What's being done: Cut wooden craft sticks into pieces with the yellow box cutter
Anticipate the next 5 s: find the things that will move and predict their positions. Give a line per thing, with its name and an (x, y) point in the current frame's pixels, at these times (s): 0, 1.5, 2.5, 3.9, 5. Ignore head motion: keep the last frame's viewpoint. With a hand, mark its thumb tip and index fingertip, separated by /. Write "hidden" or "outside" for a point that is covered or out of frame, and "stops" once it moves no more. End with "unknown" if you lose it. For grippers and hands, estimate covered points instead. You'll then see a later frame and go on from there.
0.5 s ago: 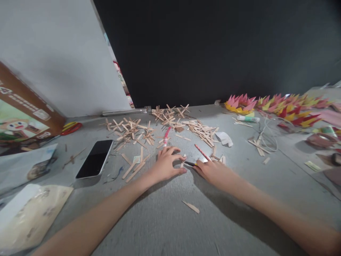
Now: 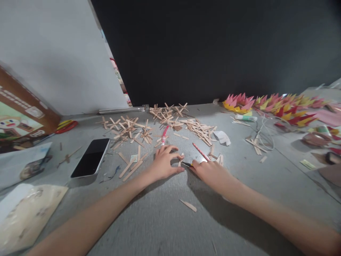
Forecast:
yellow box cutter: (189, 166) (190, 158) (201, 163) stops
wooden craft stick: (181, 161) (178, 147) (184, 172) (186, 167) (187, 165)
left hand: (186, 170)/(183, 160) (174, 151)/(175, 155) (178, 162)/(179, 164) (192, 177)/(187, 159) (190, 178)/(188, 156)
right hand: (194, 168)/(195, 166) (200, 165)/(189, 156) (199, 165)/(205, 165) (200, 164)/(207, 164) (200, 165)/(209, 166)

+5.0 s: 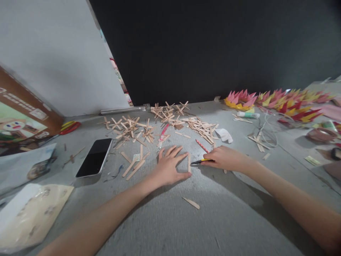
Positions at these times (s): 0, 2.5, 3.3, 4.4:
yellow box cutter: (204, 161) (289, 186) (213, 147) (190, 146)
wooden craft stick: (189, 163) (191, 172) (191, 163) (170, 137)
left hand: (192, 176)/(189, 155) (186, 165)/(183, 164) (182, 165)/(184, 168) (175, 139)/(175, 138)
right hand: (202, 163)/(210, 164) (267, 175)/(228, 178) (201, 143)/(200, 149) (187, 139)/(186, 138)

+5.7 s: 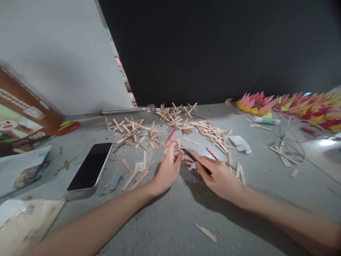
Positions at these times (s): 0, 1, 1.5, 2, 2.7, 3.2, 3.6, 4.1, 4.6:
yellow box cutter: (197, 161) (198, 161) (204, 169) (199, 155) (200, 157) stops
wooden craft stick: (180, 146) (182, 146) (179, 146) (185, 144) (187, 146) (187, 148) (189, 148) (191, 150) (191, 151)
left hand: (186, 150)/(183, 148) (185, 151)/(185, 150) (185, 149)/(183, 148) (187, 150)/(184, 153) (186, 151)/(186, 155) (188, 153)/(187, 157) (189, 155)/(188, 160) (191, 157)/(189, 160) (192, 158)/(190, 161)
right hand: (199, 166)/(188, 151) (197, 166)/(189, 152) (196, 161)/(187, 152) (200, 158)/(191, 149) (202, 159)/(192, 148) stops

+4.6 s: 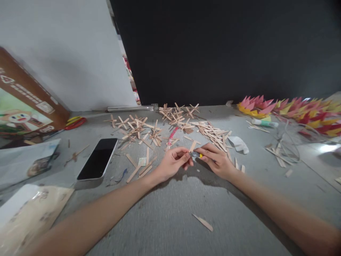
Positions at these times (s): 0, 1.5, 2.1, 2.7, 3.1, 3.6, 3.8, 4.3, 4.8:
left hand: (193, 154)/(190, 157) (192, 154)/(191, 161) (190, 151)/(188, 157) (192, 154)/(189, 157) (191, 153)/(191, 159) (193, 155)/(190, 165) (193, 154)/(190, 166) (193, 156)/(191, 169) (193, 157)/(190, 169)

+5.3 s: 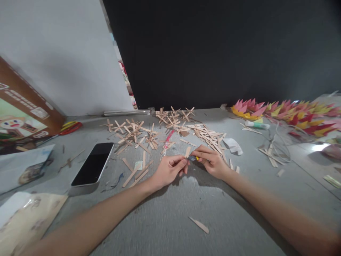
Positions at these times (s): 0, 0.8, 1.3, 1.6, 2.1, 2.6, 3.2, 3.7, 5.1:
yellow box cutter: (198, 159) (198, 160) (203, 155) (203, 155) (203, 155) (208, 154) (214, 169) (211, 168) (210, 169)
wooden craft stick: (187, 154) (188, 152) (178, 146) (179, 147) (183, 149) (189, 170) stops
left hand: (188, 159)/(186, 173) (188, 158)/(187, 169) (183, 152)/(183, 151) (183, 153)/(178, 155) (185, 155)/(181, 161) (189, 167)/(189, 162) (191, 173)/(196, 160) (190, 173)/(195, 151) (191, 173)/(195, 155)
right hand: (198, 158)/(188, 156) (198, 159)/(188, 158) (203, 157)/(194, 153) (205, 157)/(196, 153) (205, 157)/(196, 153) (205, 156)/(200, 148) (213, 170)/(203, 175) (210, 171)/(202, 178) (210, 171)/(197, 173)

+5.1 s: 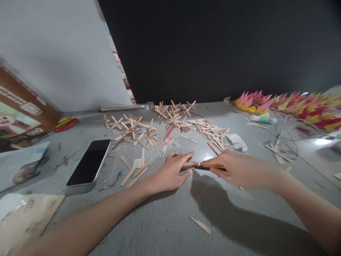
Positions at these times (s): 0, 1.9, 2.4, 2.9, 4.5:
yellow box cutter: (213, 167) (205, 167) (209, 167) (205, 168) (219, 173)
right hand: (213, 170)/(198, 172) (213, 167)/(206, 172) (213, 169)/(208, 172) (210, 166)/(210, 173) (220, 179)/(202, 171)

